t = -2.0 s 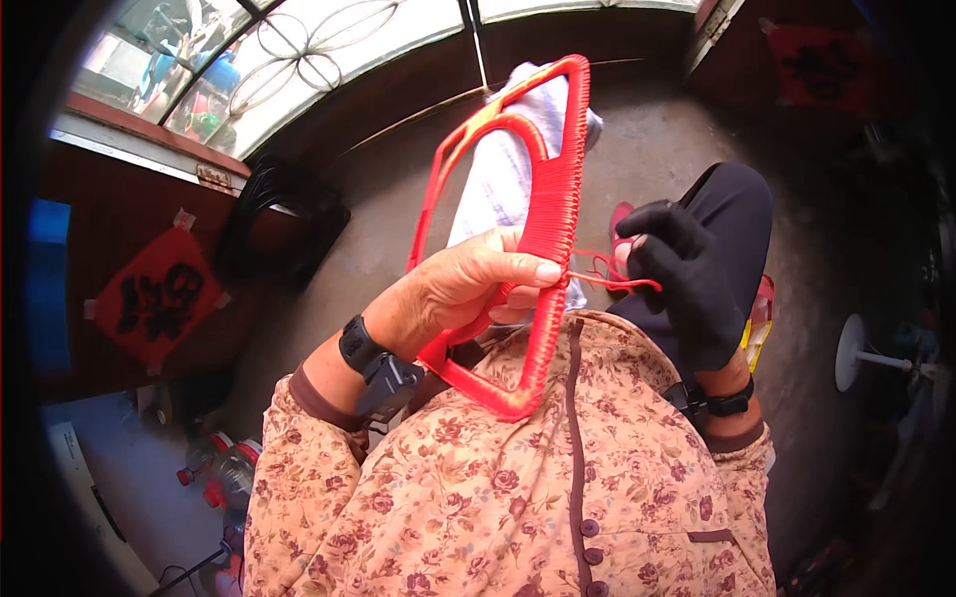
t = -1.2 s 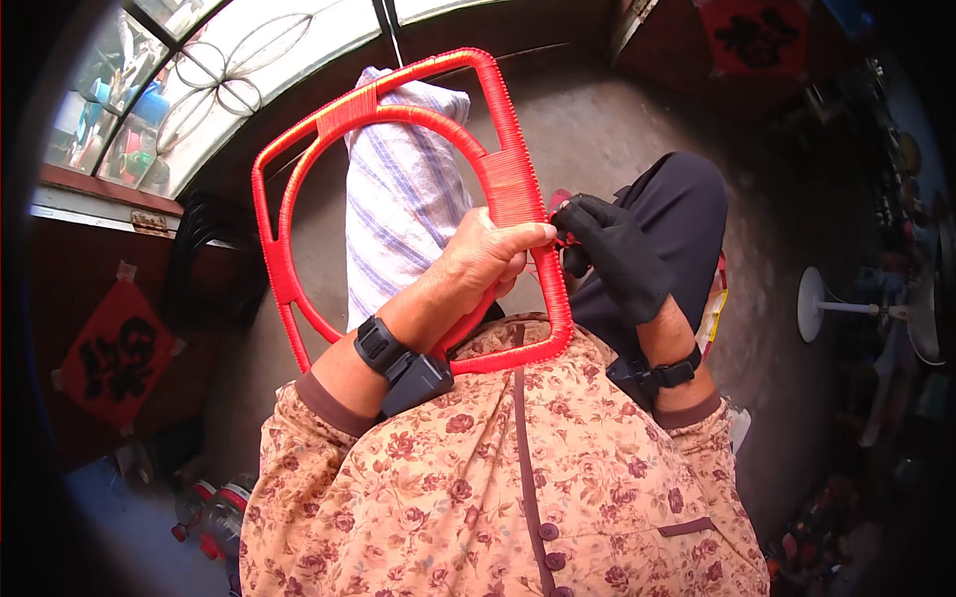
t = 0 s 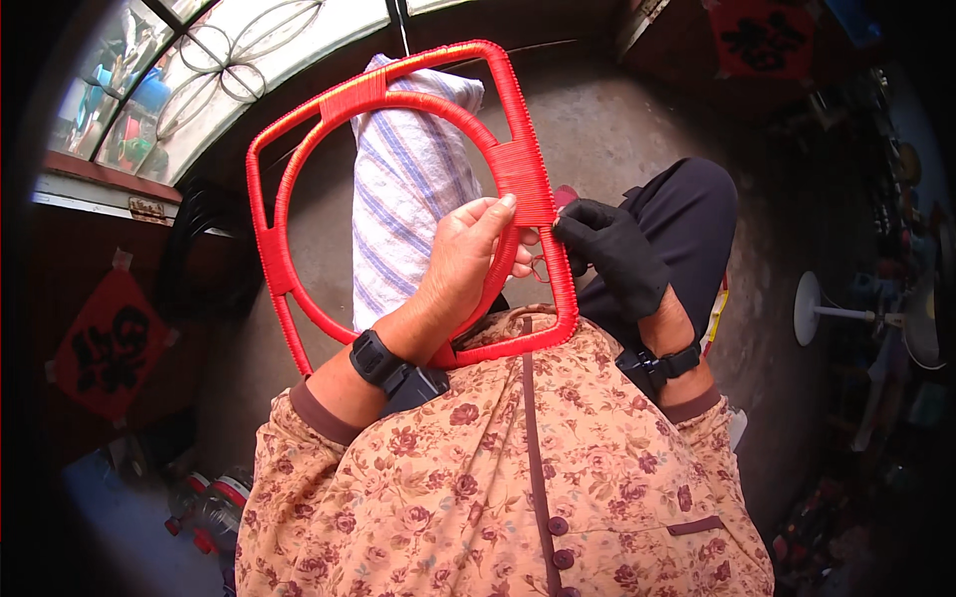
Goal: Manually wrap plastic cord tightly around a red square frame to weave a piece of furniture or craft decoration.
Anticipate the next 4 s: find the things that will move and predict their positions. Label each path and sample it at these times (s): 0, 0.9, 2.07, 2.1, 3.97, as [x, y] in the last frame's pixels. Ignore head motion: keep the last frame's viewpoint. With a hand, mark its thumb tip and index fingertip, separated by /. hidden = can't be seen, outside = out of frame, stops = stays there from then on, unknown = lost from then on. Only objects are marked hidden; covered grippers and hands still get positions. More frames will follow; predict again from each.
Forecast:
red cord-wrapped square frame with inner ring: [518, 176] [520, 176] [382, 164] [361, 168] [531, 187]
thin red plastic cord: [556, 221] [565, 238] [464, 236] [448, 251] [580, 232]
left hand: [512, 199]/[528, 217] [505, 203]/[517, 215] [370, 184]/[416, 186] [332, 167]/[396, 175] [509, 162]/[550, 205]
right hand: [555, 222]/[555, 235] [562, 237]/[558, 246] [519, 296]/[505, 289] [503, 318]/[486, 301] [652, 287]/[655, 265]

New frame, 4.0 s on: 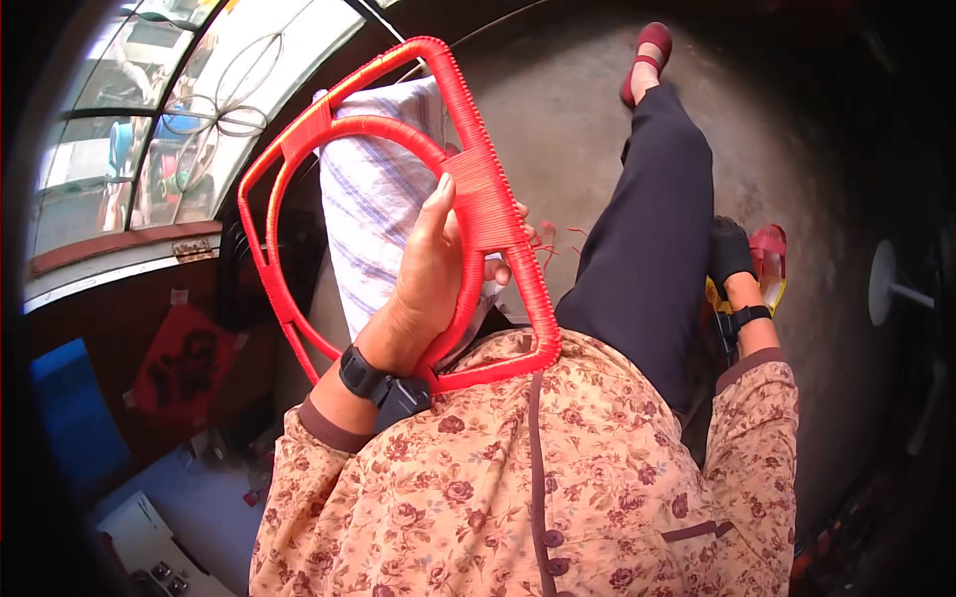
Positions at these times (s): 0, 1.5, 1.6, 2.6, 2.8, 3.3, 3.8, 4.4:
red cord-wrapped square frame with inner ring: [482, 197] [463, 202] [462, 202] [477, 209] [479, 210] [472, 208] [479, 203] [484, 204]
thin red plastic cord: [550, 239] hidden hidden hidden [540, 270] [560, 258] [576, 248] [551, 242]
left hand: [444, 178]/[515, 209] [470, 238]/[491, 231] [471, 237]/[491, 230] [504, 275]/[508, 270] [504, 276]/[509, 268] [495, 276]/[505, 256] [497, 264]/[506, 253] [499, 261]/[511, 259]
right hand: [702, 253]/[704, 227] [804, 104]/[780, 78] [807, 106]/[783, 81] [635, 239]/[624, 221] [542, 267]/[526, 247] [571, 268]/[564, 261] [601, 255]/[597, 247] [534, 278]/[536, 256]

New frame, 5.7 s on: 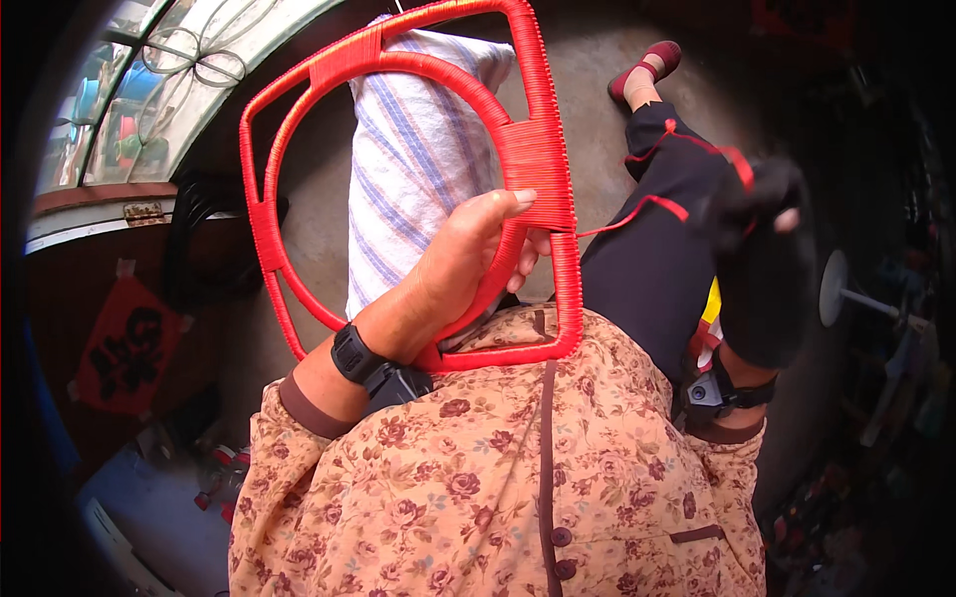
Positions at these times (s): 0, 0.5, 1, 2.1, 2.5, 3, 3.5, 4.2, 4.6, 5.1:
red cord-wrapped square frame with inner ring: [536, 170] [532, 171] [526, 165] [528, 157] [530, 154] [535, 165] [536, 161] [538, 157] [533, 150] [525, 153]
thin red plastic cord: [657, 201] [586, 218] [679, 212] [712, 50] [657, 155] [587, 167] [576, 225] [566, 189] [558, 196] [633, 166]
left hand: [524, 191]/[550, 230] [541, 224]/[552, 227] [537, 221]/[542, 209] [529, 191]/[458, 116] [517, 220]/[522, 205] [529, 239]/[534, 227] [532, 233]/[534, 220] [528, 233]/[532, 217] [536, 228]/[522, 212] [520, 215]/[513, 175]
right hand: [759, 235]/[733, 201] [612, 251]/[600, 238] [758, 179]/[747, 137] [893, 116]/[840, 26] [706, 120]/[694, 102] [613, 156]/[614, 103] [641, 197]/[639, 156] [580, 182]/[579, 160] [552, 223]/[543, 167] [729, 163]/[735, 138]

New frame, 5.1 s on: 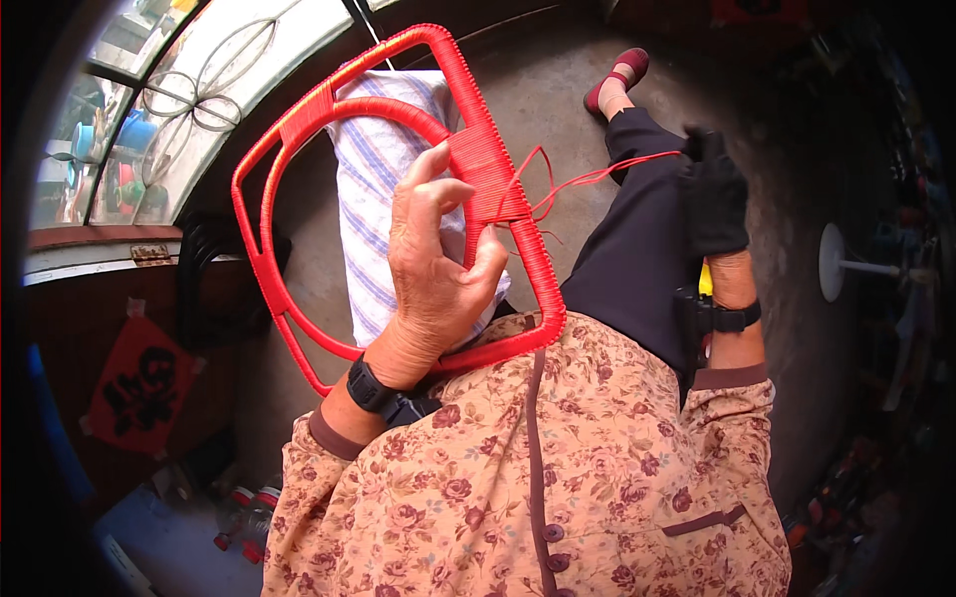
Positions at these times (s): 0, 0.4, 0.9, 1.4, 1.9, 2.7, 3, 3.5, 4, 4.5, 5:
red cord-wrapped square frame with inner ring: [487, 173] [486, 175] [494, 177] [500, 175] [509, 180] [498, 172] [503, 175] [501, 177] [502, 178] [500, 177] [514, 185]
thin red plastic cord: [600, 173] [623, 223] [550, 222] [591, 215] [583, 218] [574, 222] [576, 280] [571, 258] [567, 239] [561, 219] [603, 221]
left hand: [491, 228]/[477, 193] [496, 217]/[456, 166] [518, 234]/[522, 233] [528, 232]/[530, 234] [535, 236]/[530, 237] [542, 228]/[529, 230] [546, 235]/[537, 232] [541, 233]/[533, 235] [546, 237]/[536, 234] [548, 235]/[536, 233] [562, 251]/[546, 237]
right hand: [691, 155]/[693, 130] [724, 193]/[730, 167] [567, 219]/[564, 222] [604, 195]/[597, 223] [558, 240]/[566, 265] [590, 221]/[588, 213] [557, 235]/[557, 217] [572, 257]/[564, 240] [582, 257]/[571, 248] [610, 153]/[608, 182] [661, 181]/[643, 195]

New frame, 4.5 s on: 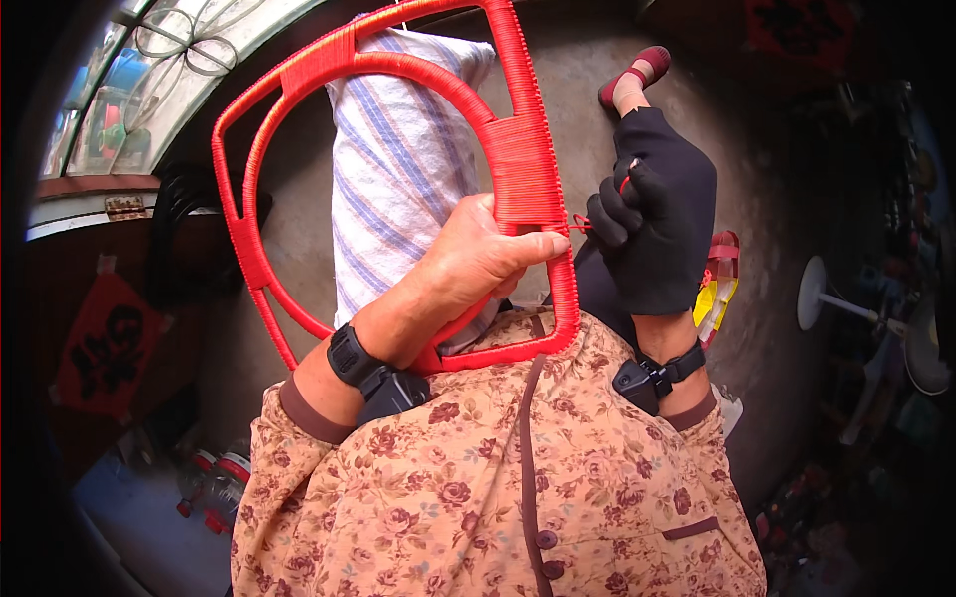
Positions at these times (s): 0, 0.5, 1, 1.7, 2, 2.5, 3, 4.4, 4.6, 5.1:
red cord-wrapped square frame with inner ring: [524, 170] [543, 184] [911, 147] [333, 184] [337, 175] stops
thin red plastic cord: [581, 225] [621, 232] [817, 275] [377, 315] [355, 286] [344, 284] [360, 280] [358, 297] stops
left hand: [568, 243]/[553, 236] [584, 266]/[567, 245] [882, 319]/[872, 205] [331, 302]/[360, 214] [333, 290]/[344, 253] [332, 287]/[346, 255] [335, 284]/[349, 252] [333, 268]/[342, 253] [337, 271]/[344, 255] [339, 278]/[344, 257]
right hand: [645, 166]/[638, 196] [688, 204]/[667, 214] [816, 285]/[780, 282] [409, 310]/[408, 285] [366, 243]/[354, 223] [359, 258]/[346, 234] [366, 234]/[359, 211] [354, 237]/[344, 212] [355, 237]/[344, 212] [352, 247]/[352, 227]

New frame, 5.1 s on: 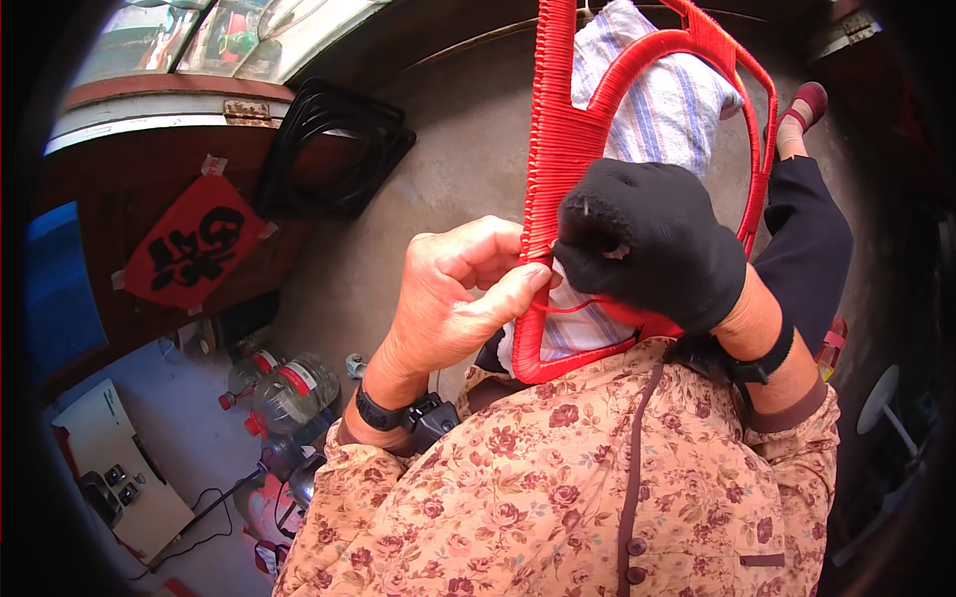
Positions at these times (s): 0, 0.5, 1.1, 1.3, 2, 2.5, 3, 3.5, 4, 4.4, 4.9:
red cord-wrapped square frame with inner ring: [562, 155] [557, 155] [560, 154] [554, 154] [548, 151] [544, 145] stops
left hand: [541, 274]/[548, 251] [532, 268]/[548, 249] [540, 266]/[549, 246] [532, 263]/[545, 247] [528, 249]/[544, 244] [533, 261]/[543, 242] [523, 252]/[543, 249] [529, 270]/[542, 249] [529, 265]/[540, 248] [530, 272]/[539, 252] [532, 276]/[542, 255]
right hand: [568, 248]/[578, 228] [568, 240]/[578, 217] [560, 252]/[569, 231] [566, 246]/[575, 224] [563, 232]/[575, 207] [561, 232]/[571, 204] [566, 234]/[565, 208] [566, 241]/[565, 216] [558, 230]/[565, 209] [553, 247]/[561, 222] [554, 250]/[562, 225]

